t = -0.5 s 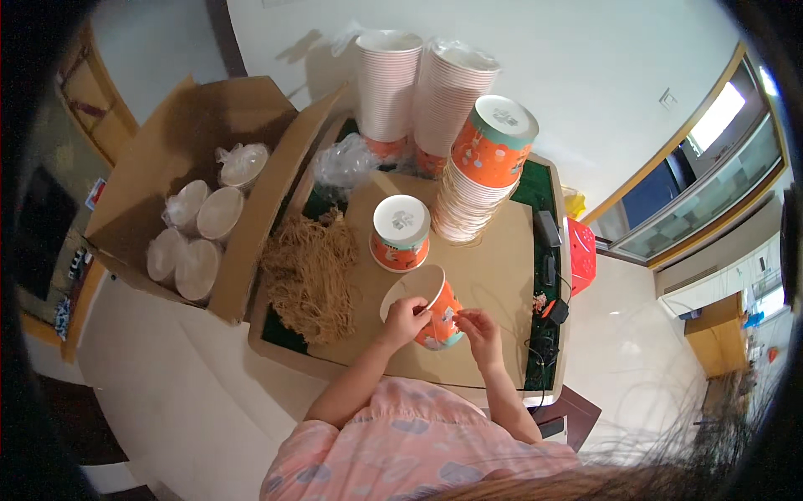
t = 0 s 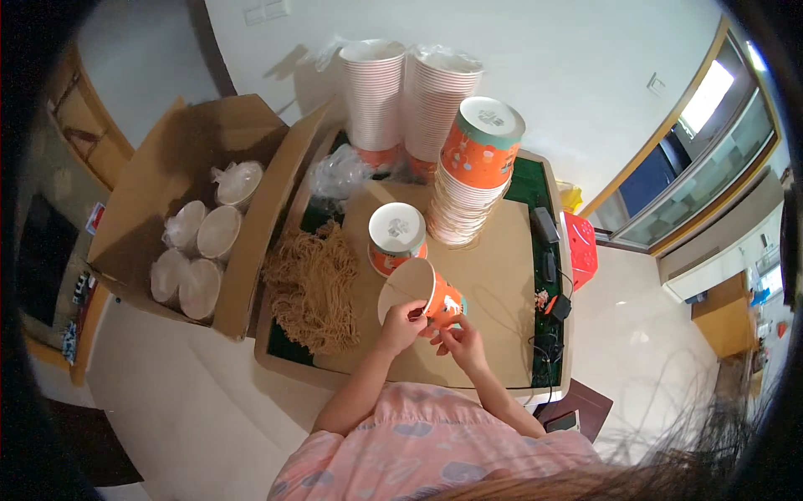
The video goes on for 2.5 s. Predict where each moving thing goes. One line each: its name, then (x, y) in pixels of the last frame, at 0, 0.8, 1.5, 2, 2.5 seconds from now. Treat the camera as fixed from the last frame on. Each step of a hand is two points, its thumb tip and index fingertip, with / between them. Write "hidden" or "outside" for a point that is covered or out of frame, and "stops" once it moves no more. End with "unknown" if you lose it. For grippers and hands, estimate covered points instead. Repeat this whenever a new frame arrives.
orange paper bucket: (420, 294) (406, 293) (389, 296) (419, 295) (424, 295)
piece of brown twine: (427, 317) (454, 305) (454, 308) (424, 316) (428, 314)
left hand: (425, 317)/(430, 304) (414, 318)/(414, 306) (398, 316)/(398, 305) (418, 317)/(420, 303) (423, 319)/(425, 306)
right hand: (439, 331)/(441, 327) (499, 294)/(500, 290) (502, 302)/(502, 298) (438, 320)/(437, 318) (441, 314)/(441, 313)

